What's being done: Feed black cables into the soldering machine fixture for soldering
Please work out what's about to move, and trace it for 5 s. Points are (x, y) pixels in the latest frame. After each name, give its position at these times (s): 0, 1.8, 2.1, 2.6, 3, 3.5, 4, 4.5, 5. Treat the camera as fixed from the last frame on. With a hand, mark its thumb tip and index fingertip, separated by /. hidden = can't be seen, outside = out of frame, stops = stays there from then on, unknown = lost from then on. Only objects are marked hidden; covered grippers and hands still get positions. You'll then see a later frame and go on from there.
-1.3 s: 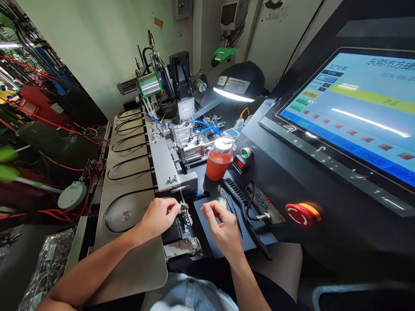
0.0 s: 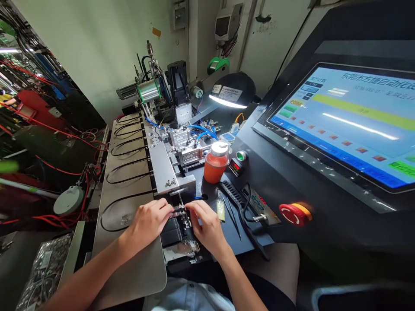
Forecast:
black cable: (104, 214) (106, 193) stops
black cable: hidden hidden (103, 226) (100, 229) (99, 229) (92, 251) (93, 247) (83, 246) (87, 245)
left hand: (171, 213)/(170, 214) (63, 189)/(76, 194) (176, 209)/(176, 213) (187, 220)/(186, 233) (183, 220)/(183, 227) (188, 216)/(186, 225) (178, 208)/(179, 216) stops
right hand: (193, 210)/(184, 209) (209, 216)/(204, 224) (200, 218)/(196, 228) (193, 221)/(192, 230) (192, 219)/(191, 229) (194, 214)/(190, 222) (210, 210)/(206, 217) (198, 205)/(197, 215) (192, 208)/(184, 210)

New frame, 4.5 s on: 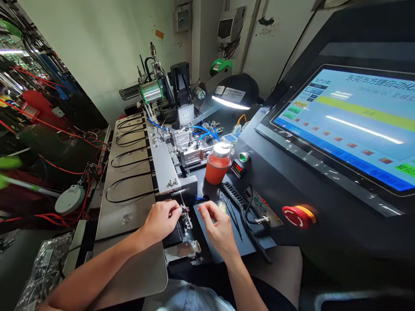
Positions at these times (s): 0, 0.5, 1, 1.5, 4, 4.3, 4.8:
black cable: (84, 244) (88, 243) (89, 241) (94, 228) (97, 209) (104, 219) (109, 220)
left hand: (179, 208)/(180, 216) (178, 208)/(180, 216) (180, 208)/(180, 216) (178, 211)/(185, 210) (65, 190)/(91, 193) (189, 213)/(193, 216) (188, 216)/(188, 224)
right hand: (200, 206)/(199, 216) (193, 208)/(185, 210) (190, 202)/(194, 215) (188, 202)/(192, 215) (209, 218)/(202, 225) (200, 220)/(196, 223) (196, 216)/(193, 225)

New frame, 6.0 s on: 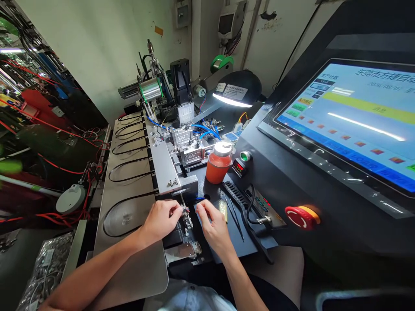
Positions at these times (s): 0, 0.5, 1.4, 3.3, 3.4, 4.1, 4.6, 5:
black cable: (106, 217) (102, 218) (99, 220) (104, 197) stops
black cable: hidden hidden hidden hidden (75, 213) (101, 230) (90, 247) (77, 246)
left hand: (181, 207)/(180, 218) (178, 209)/(183, 208) (173, 212)/(173, 213) (69, 186)/(78, 191) (120, 180)/(120, 182) (186, 225)/(185, 232) (187, 219)/(185, 229) (177, 209)/(178, 220)
right hand: (198, 204)/(198, 216) (188, 201)/(192, 214) (197, 202)/(195, 210) (216, 223)/(215, 222) (215, 220)/(211, 222) (190, 228)/(201, 241) (193, 218)/(195, 235) (208, 207)/(210, 225)

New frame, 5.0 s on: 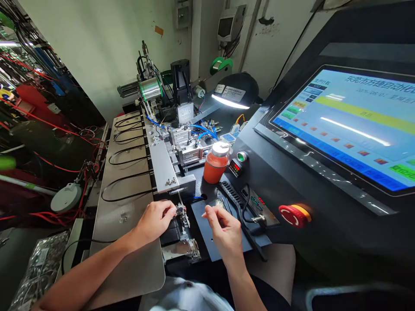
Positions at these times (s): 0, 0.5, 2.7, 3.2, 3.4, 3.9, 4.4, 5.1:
black cable: (77, 242) (84, 246) (101, 210) (101, 210) (101, 210) (105, 218) stops
right hand: (206, 206)/(207, 223) (194, 202)/(196, 214) (221, 216)/(209, 223) (205, 210)/(199, 220) (206, 210)/(200, 221) (204, 215)/(199, 223) (192, 219)/(195, 232) (206, 210)/(203, 219)

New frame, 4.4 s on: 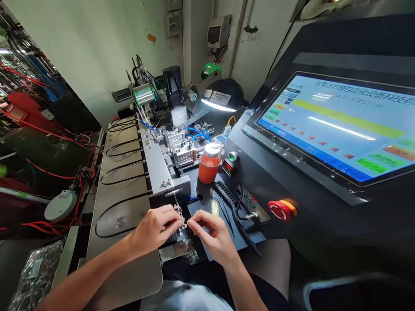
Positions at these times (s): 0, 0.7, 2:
left hand: (182, 221)/(182, 228) (172, 208)/(173, 220) (173, 216)/(180, 212)
right hand: (187, 220)/(191, 233) (201, 210)/(198, 219) (181, 203)/(185, 214)

